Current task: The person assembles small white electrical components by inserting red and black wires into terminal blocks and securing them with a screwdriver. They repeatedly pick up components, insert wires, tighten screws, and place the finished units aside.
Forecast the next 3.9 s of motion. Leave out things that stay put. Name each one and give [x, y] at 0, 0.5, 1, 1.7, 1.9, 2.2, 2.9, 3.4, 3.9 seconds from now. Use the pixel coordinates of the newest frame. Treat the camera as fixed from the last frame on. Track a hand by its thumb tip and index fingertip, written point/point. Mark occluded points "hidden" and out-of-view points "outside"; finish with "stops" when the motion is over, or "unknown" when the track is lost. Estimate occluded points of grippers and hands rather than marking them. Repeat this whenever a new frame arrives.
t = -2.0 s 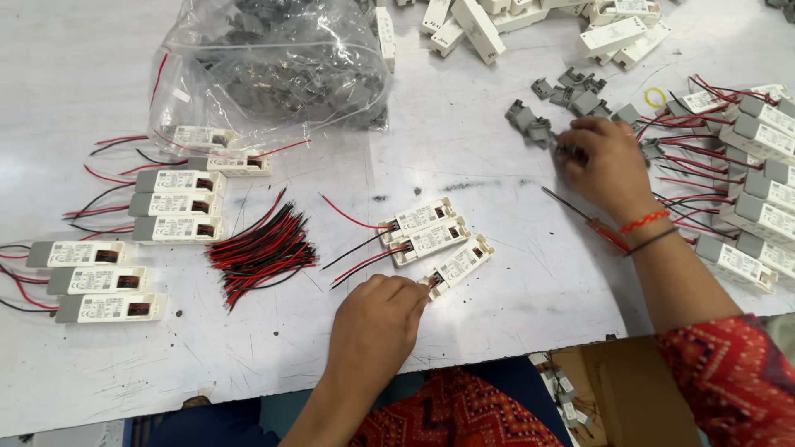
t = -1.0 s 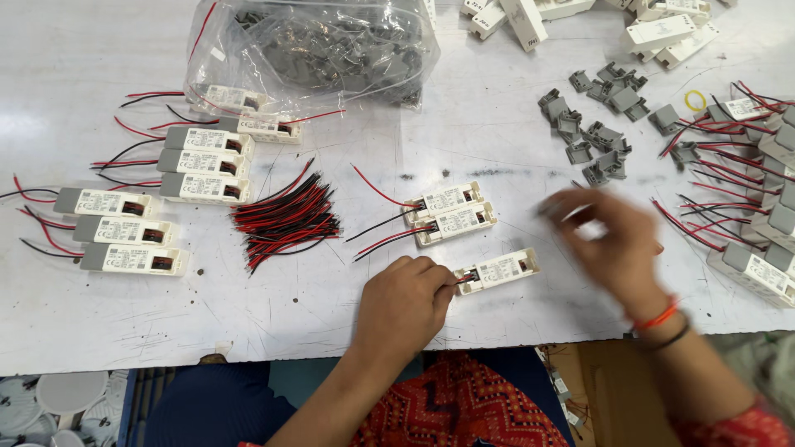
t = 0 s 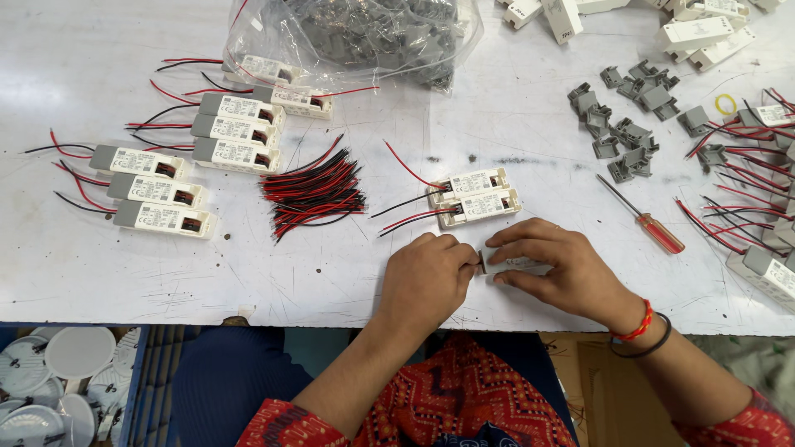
grey plastic terminal cap: [493, 262] [493, 263] [496, 268] [489, 266] [493, 258] [499, 255] [495, 273] [503, 282] [499, 280]
left hand: [472, 268]/[474, 266] [473, 267]/[473, 265] [476, 274]/[478, 274] [492, 285]/[482, 259] [493, 275]/[483, 250] [485, 263]/[480, 251] [487, 285]/[488, 253] [494, 286]/[494, 260] [492, 287]/[491, 262]
right hand: [500, 285]/[492, 261] [499, 287]/[495, 261] [510, 289]/[501, 261] [503, 296]/[494, 266] [506, 282]/[500, 248] [503, 278]/[502, 247] [503, 294]/[507, 247] [513, 289]/[510, 255] [511, 287]/[507, 254]

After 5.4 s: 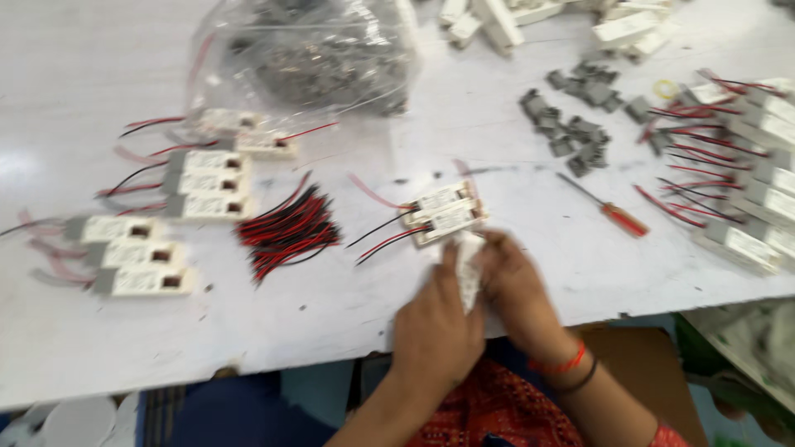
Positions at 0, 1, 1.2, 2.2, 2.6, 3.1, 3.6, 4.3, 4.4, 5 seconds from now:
white LED driver with red and black wires: [447, 222] [461, 231] [475, 251] [481, 260] [481, 260] [485, 269] [486, 265] [479, 270] [483, 268] [487, 264]
grey plastic terminal cap: hidden [576, 164] [571, 160] [456, 266] [456, 266] [461, 271] stops
left hand: [482, 307]/[450, 249] [422, 263]/[424, 262] [427, 270]/[429, 268] [431, 272]/[433, 272] [430, 270]/[434, 272] [430, 274]/[434, 275] [436, 276]/[438, 275] [445, 282]/[433, 269] [446, 283]/[432, 269] [438, 280]/[428, 268]
right hand: [484, 252]/[468, 245] [588, 161]/[607, 137] [573, 158]/[586, 140] [462, 283]/[451, 260] [464, 284]/[454, 258] [467, 290]/[460, 262] [467, 287]/[460, 263] [509, 187]/[484, 236] [534, 175]/[503, 232] [456, 216]/[463, 228]

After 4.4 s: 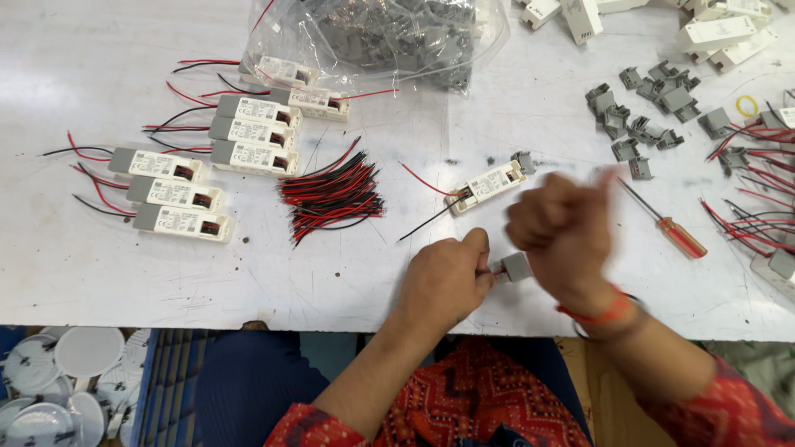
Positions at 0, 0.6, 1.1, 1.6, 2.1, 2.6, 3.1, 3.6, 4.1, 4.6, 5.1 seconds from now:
white LED driver with red and black wires: [529, 263] [535, 259] [531, 274] [544, 311] [554, 285] outside hidden hidden hidden hidden hidden
white LED driver with red and black wires: [487, 185] [487, 185] [487, 185] [487, 185] [487, 185] [498, 187] [524, 262] [522, 267] [516, 258] [521, 260] [528, 255]
grey plastic terminal cap: [524, 163] [524, 163] [524, 163] [524, 163] [524, 163] [524, 163] [524, 163] [508, 208] [491, 258] [494, 257] [499, 261]
left hand: [491, 272]/[479, 256] [483, 268]/[475, 254] [553, 300]/[488, 209] [555, 335]/[504, 327] [557, 325]/[533, 296] [473, 220]/[475, 216] [477, 270]/[477, 270] [465, 267]/[469, 268] [468, 263]/[470, 258] [469, 263]/[468, 259] [476, 272]/[471, 265]
right hand: [628, 174]/[571, 230] [528, 205]/[526, 219] [614, 198]/[553, 232] [678, 196]/[603, 263] [572, 291]/[557, 255] outside [560, 166]/[559, 136] [520, 211]/[514, 196] [511, 282]/[499, 263] [504, 280]/[496, 258] [568, 250]/[530, 193]

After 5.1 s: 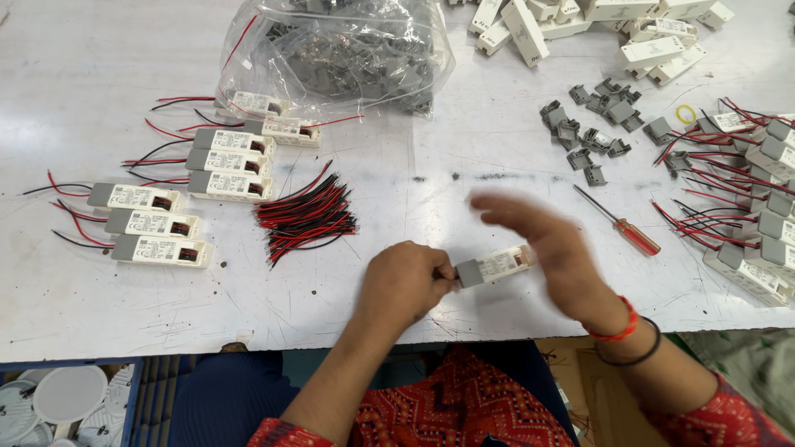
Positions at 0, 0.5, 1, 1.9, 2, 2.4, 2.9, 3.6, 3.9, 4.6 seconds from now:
white LED driver with red and black wires: [496, 266] [497, 268] [462, 253] [479, 304] [477, 299] [488, 312] [479, 293] outside outside hidden
grey plastic terminal cap: [470, 273] [478, 274] hidden hidden hidden hidden hidden outside hidden hidden
left hand: [448, 285]/[443, 279] [458, 286]/[442, 269] [457, 259]/[449, 255] [502, 329]/[497, 306] [496, 321]/[489, 295] [505, 343]/[492, 321] [505, 328]/[497, 307] [504, 340]/[494, 294] [304, 153]/[290, 130] outside
right hand: [517, 253]/[483, 207] [590, 180]/[499, 175] [454, 237]/[455, 244] [600, 207]/[542, 261] [601, 216]/[532, 265] [590, 198]/[541, 262] [548, 244]/[507, 247] outside outside outside

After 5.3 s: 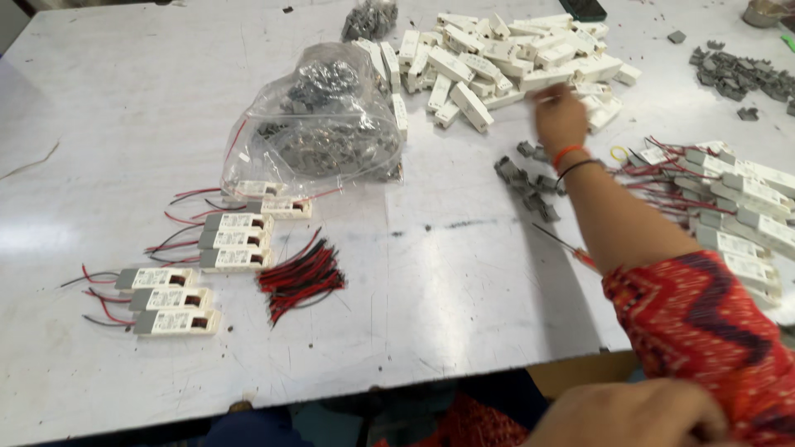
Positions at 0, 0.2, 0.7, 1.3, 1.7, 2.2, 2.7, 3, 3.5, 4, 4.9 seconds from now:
white LED driver without wires: hidden hidden hidden [401, 203] [419, 317] [422, 295] [442, 297] [432, 292] [445, 321] [446, 333] [446, 333]
white LED driver without wires: hidden hidden hidden [433, 175] [440, 262] [426, 258] [421, 262] [423, 271] [441, 296] [439, 311] [439, 311]
white LED driver without wires: hidden hidden hidden [451, 195] [454, 289] [454, 289] [454, 289] [454, 289] [432, 272] [436, 288] [436, 288]
white LED driver without wires: hidden hidden hidden [434, 131] [434, 131] [434, 131] [434, 131] [434, 131] [434, 131] [439, 121] [448, 173]
white LED driver without wires: hidden hidden hidden [417, 122] [417, 122] [417, 122] [417, 122] [417, 122] [417, 122] [424, 123] [424, 167]
left hand: [702, 440]/[680, 437] [535, 392]/[536, 381] [482, 375]/[479, 355] [468, 377]/[459, 342] [404, 338]/[387, 288] [408, 301]/[392, 319] [431, 319]/[421, 301] [435, 313]/[405, 261] [440, 347]/[424, 273] [444, 351]/[409, 281] [460, 344]/[410, 270]
right hand: [522, 108]/[534, 97] [449, 114]/[464, 89] [437, 120]/[447, 94] [419, 232]/[415, 226] [458, 333]/[446, 331] [457, 249]/[451, 247] [447, 268]/[424, 247] [486, 281]/[483, 254] [469, 281]/[461, 271] [421, 141]/[425, 114] [437, 186]/[447, 167]

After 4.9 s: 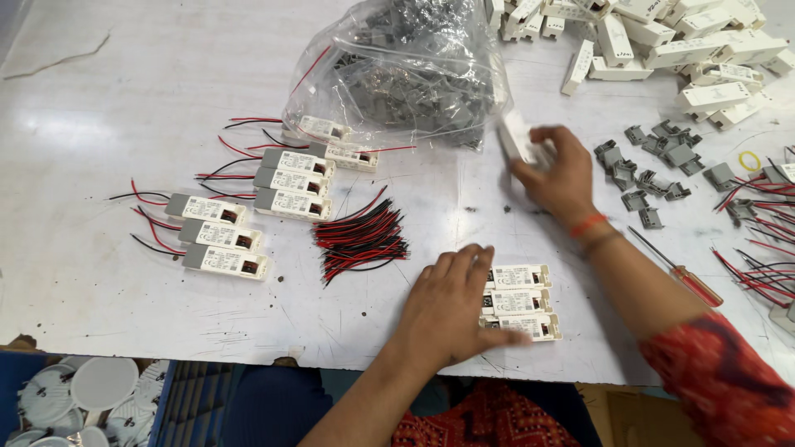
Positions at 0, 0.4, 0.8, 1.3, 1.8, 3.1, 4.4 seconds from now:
white LED driver without wires: [544, 149] [510, 236] [498, 240] [501, 245] [502, 250] stops
white LED driver without wires: [518, 137] [481, 209] [472, 212] [475, 216] [495, 226] [501, 229] [501, 229]
red-handled screwdriver: [679, 271] [679, 271] [679, 271] [679, 271] [679, 271] [679, 271] [621, 305]
left hand: [523, 339]/[479, 248] [481, 257]/[466, 211] [484, 255]/[468, 226] [481, 232]/[439, 192] [527, 364]/[498, 234] [459, 240]/[452, 202] [458, 281]/[459, 275]
right hand: [521, 160]/[537, 141] [513, 186]/[506, 202] [495, 210]/[500, 199] [546, 178]/[514, 183] [544, 224]/[513, 204] [544, 346]/[577, 244] [641, 310]/[671, 280]

